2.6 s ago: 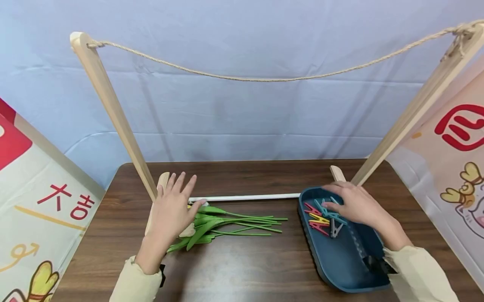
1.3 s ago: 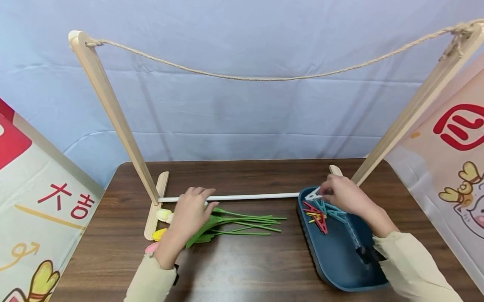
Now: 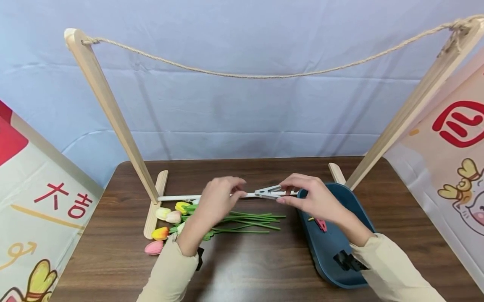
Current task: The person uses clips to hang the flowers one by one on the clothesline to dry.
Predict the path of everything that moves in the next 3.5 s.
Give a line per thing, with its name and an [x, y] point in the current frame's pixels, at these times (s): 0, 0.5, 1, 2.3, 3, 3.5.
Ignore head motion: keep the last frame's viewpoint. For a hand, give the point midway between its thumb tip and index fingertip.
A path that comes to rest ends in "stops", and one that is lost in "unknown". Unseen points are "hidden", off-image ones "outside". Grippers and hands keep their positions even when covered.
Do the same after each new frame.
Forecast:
grey clothespin: [269, 192] [287, 195] [294, 193] [265, 154] [222, 112] [210, 81]
white tulip: [225, 221] [222, 220] [221, 221] [196, 149] [186, 141] [183, 138]
left hand: [254, 191] [235, 213] [233, 214] [201, 151] [194, 147] [191, 144]
right hand: [285, 195] [299, 195] [307, 194] [277, 155] [237, 113] [227, 78]

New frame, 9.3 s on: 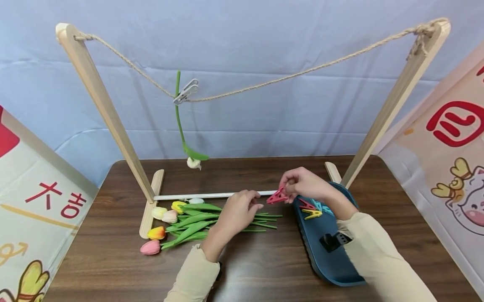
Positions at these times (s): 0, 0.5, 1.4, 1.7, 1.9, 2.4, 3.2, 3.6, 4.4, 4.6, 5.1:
red clothespin: [278, 196] [262, 194] [290, 186] [299, 193] [302, 192] [303, 182] [289, 168] [275, 155] [220, 108] [217, 95] [213, 94]
pale peach tulip: [215, 215] [215, 215] [215, 214] [215, 214] [215, 213] [212, 201] [205, 152] [203, 146] [198, 143] stops
left hand: [267, 201] [259, 200] [231, 209] [228, 213] [227, 213] [219, 201] [211, 156] [209, 150] [204, 146] stops
right hand: [288, 190] [274, 191] [302, 186] [312, 191] [314, 191] [317, 184] [302, 167] [288, 152] [235, 103] [233, 90] [231, 91]

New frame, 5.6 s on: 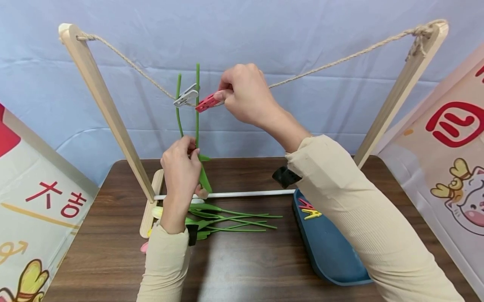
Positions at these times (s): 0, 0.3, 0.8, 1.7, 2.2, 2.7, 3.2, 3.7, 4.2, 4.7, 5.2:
yellow clothespin: [312, 214] [312, 214] [312, 214] [312, 214] [312, 214] [308, 213] [317, 211] [291, 189] [262, 190] [268, 183] [286, 187]
pale peach tulip: [197, 142] [199, 141] [199, 141] [202, 129] stops
left hand: [204, 146] [206, 147] [206, 146] [204, 148] [205, 153] [211, 160] [224, 168] [258, 193] [261, 199] [249, 192] [221, 210]
right hand: [224, 96] [222, 95] [222, 97] [267, 134] [314, 186] [315, 212] [323, 207] [303, 193] [275, 190] [282, 182] [299, 186]

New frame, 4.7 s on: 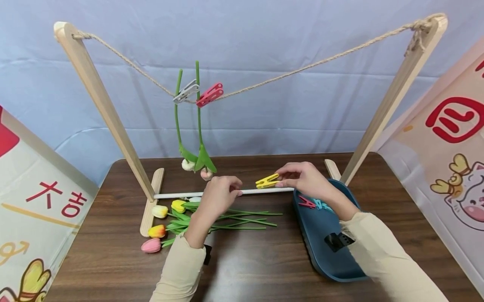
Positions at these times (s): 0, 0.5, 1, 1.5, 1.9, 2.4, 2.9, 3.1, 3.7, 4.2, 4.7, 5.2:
yellow clothespin: [268, 181] [285, 185] [289, 187] [293, 188] [295, 186] [297, 184] [296, 185] [296, 183] [273, 151] [241, 112] [235, 86] [228, 99]
orange tulip: [210, 219] [210, 218] [209, 218] [210, 210] [209, 208] [204, 188] [216, 153] [218, 145] [218, 142] stops
left hand: [249, 190] [221, 209] [221, 212] [221, 214] [216, 208] [211, 187] [221, 153] [224, 147] [223, 145] stops
right hand: [282, 180] [299, 184] [302, 186] [306, 188] [309, 186] [311, 184] [310, 183] [309, 181] [286, 149] [255, 110] [250, 86] [242, 96]

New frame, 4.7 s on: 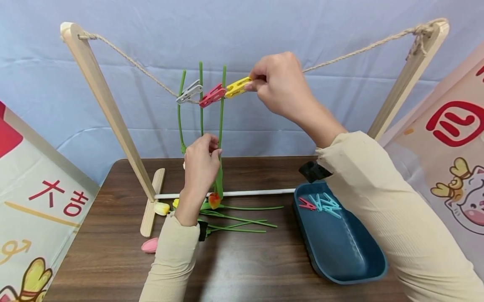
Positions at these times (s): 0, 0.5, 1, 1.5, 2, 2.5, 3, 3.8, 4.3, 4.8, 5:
yellow clothespin: [237, 87] [231, 100] [235, 99] [234, 94] stops
red clothespin: [307, 204] [307, 204] [307, 204] [307, 204] [307, 204] [303, 204] [304, 208] [316, 206] [311, 182] [279, 180] [272, 182]
orange tulip: [221, 141] [221, 140] [220, 140] [224, 130] stops
left hand: [225, 145] [226, 143] [225, 143] [223, 144] [223, 147] [223, 151] [223, 153] [222, 162] [233, 175] [266, 188] [269, 190]
right hand: [252, 88] [245, 98] [253, 95] [283, 137] [312, 182] [308, 201] [310, 208] [321, 204] [323, 184] [294, 185] [287, 185]

